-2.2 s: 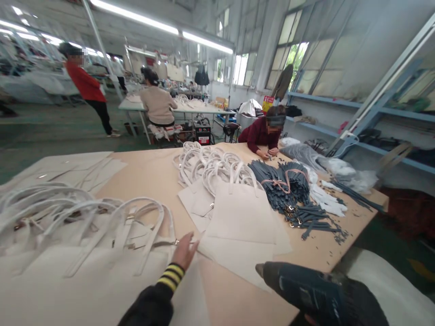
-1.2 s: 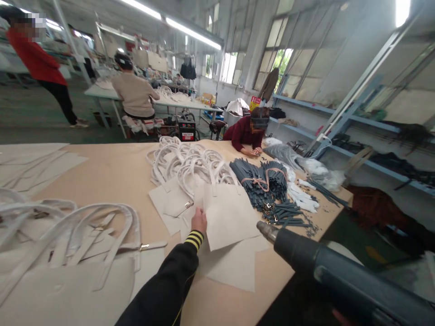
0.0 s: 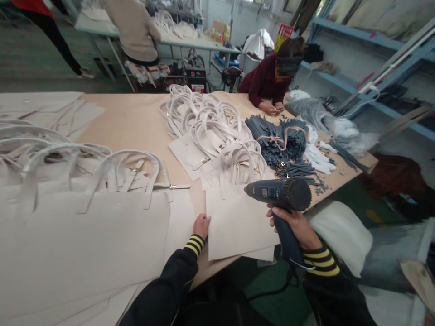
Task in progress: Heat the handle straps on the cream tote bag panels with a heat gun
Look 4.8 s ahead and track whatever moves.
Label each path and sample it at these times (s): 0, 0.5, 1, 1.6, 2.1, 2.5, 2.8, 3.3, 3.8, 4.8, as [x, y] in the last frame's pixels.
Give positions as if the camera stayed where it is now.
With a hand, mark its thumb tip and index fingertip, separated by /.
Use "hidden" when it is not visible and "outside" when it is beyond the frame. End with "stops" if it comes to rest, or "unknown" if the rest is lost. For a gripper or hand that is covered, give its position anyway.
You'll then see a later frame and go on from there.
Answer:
dark blue heat gun: [282, 195] [312, 185] [301, 272] [345, 281] [344, 262] [250, 184] [262, 192] [247, 252] [324, 215] [335, 275]
cream tote bag panel: [238, 222] [243, 222] [246, 222] [246, 221] [179, 227] [58, 236] stops
cream tote bag panel: [230, 198] [230, 198] [230, 198] [230, 198] [230, 198] [230, 198] [229, 227] [235, 219] [250, 223] [245, 223]
left hand: [209, 217]/[206, 221] [209, 216]/[206, 219] [210, 216]/[207, 219] [213, 210]/[211, 211] unknown
right hand: [271, 206]/[269, 206] [299, 197]/[296, 200] [295, 297]/[287, 299] [330, 296]/[320, 288] [343, 286]/[321, 268] [241, 199]/[240, 199] [252, 205]/[252, 205] [244, 282]/[242, 294] [311, 223]/[306, 224] [322, 286]/[309, 277]

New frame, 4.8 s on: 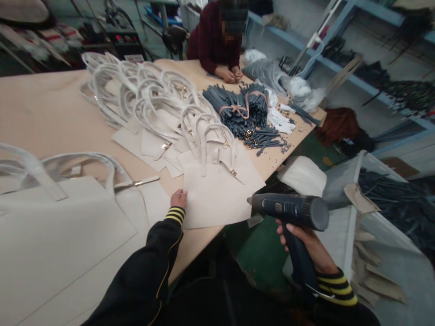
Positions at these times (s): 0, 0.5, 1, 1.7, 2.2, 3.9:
dark blue heat gun: [294, 210] [282, 195] [215, 149] [268, 143] [243, 211] [205, 140]
cream tote bag panel: [216, 195] [149, 210] [25, 239] [25, 239] [25, 239] hidden
cream tote bag panel: hidden [203, 178] [203, 178] [227, 182] hidden [19, 232]
right hand: [284, 221]/[277, 219] [280, 212]/[267, 209] [210, 164]/[210, 168] [259, 155]/[258, 159] [242, 234]/[240, 242] [200, 155]/[201, 158]

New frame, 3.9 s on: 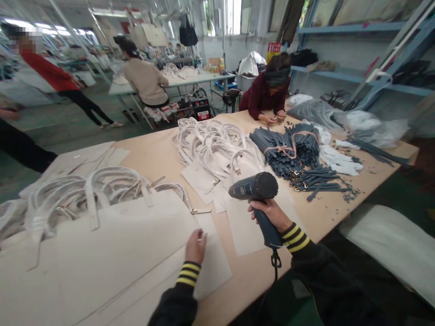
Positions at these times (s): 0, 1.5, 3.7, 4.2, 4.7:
dark blue heat gun: [256, 188] [325, 228] [393, 243] [295, 205] [269, 210]
cream tote bag panel: [248, 222] [244, 245] [115, 253] stops
cream tote bag panel: hidden hidden [252, 217] [244, 244] [231, 253]
right hand: [251, 203]/[251, 205] [316, 245]/[310, 243] [430, 283]/[374, 253] [286, 220]/[282, 217] [259, 227]/[260, 225]

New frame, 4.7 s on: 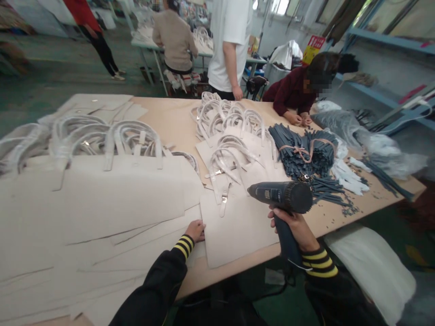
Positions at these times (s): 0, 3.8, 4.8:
dark blue heat gun: [284, 197] [277, 204] [234, 295]
cream tote bag panel: [238, 225] [108, 211] [108, 211]
right hand: [272, 208]/[270, 208] [269, 221]/[266, 220] outside

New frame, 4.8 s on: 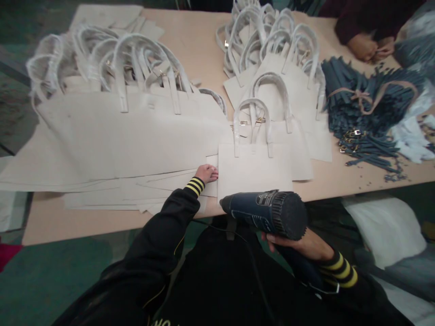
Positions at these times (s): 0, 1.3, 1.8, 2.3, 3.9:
dark blue heat gun: [268, 214] [394, 158] outside outside [301, 159]
cream tote bag panel: [253, 172] [228, 102] [228, 102] [228, 102] [127, 89]
cream tote bag panel: [289, 140] [289, 140] [281, 150] [285, 154] [166, 118]
left hand: [215, 170]/[216, 170] [215, 144]/[224, 149] [263, 149]/[259, 150] [270, 147]/[269, 146] outside
right hand: [268, 237]/[267, 243] [376, 174]/[355, 167] [422, 171]/[393, 164] outside/[405, 166] [292, 175]/[282, 174]

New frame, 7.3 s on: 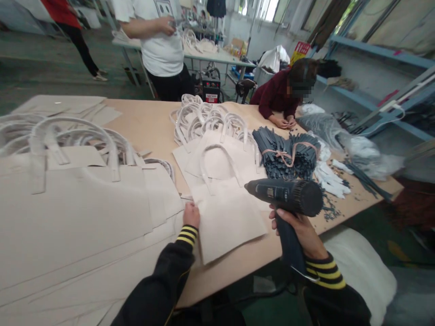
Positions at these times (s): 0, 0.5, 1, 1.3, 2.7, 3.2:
dark blue heat gun: [289, 196] [248, 208] [240, 215] [239, 283] hidden hidden
cream tote bag panel: [228, 217] [183, 245] [188, 243] [191, 237] [41, 195] hidden
left hand: [193, 210]/[195, 208] [135, 231]/[135, 229] [146, 230]/[145, 230] [150, 238]/[147, 244] unknown
right hand: [277, 212]/[272, 210] [240, 225]/[238, 225] [230, 236]/[230, 235] [231, 317]/outside unknown

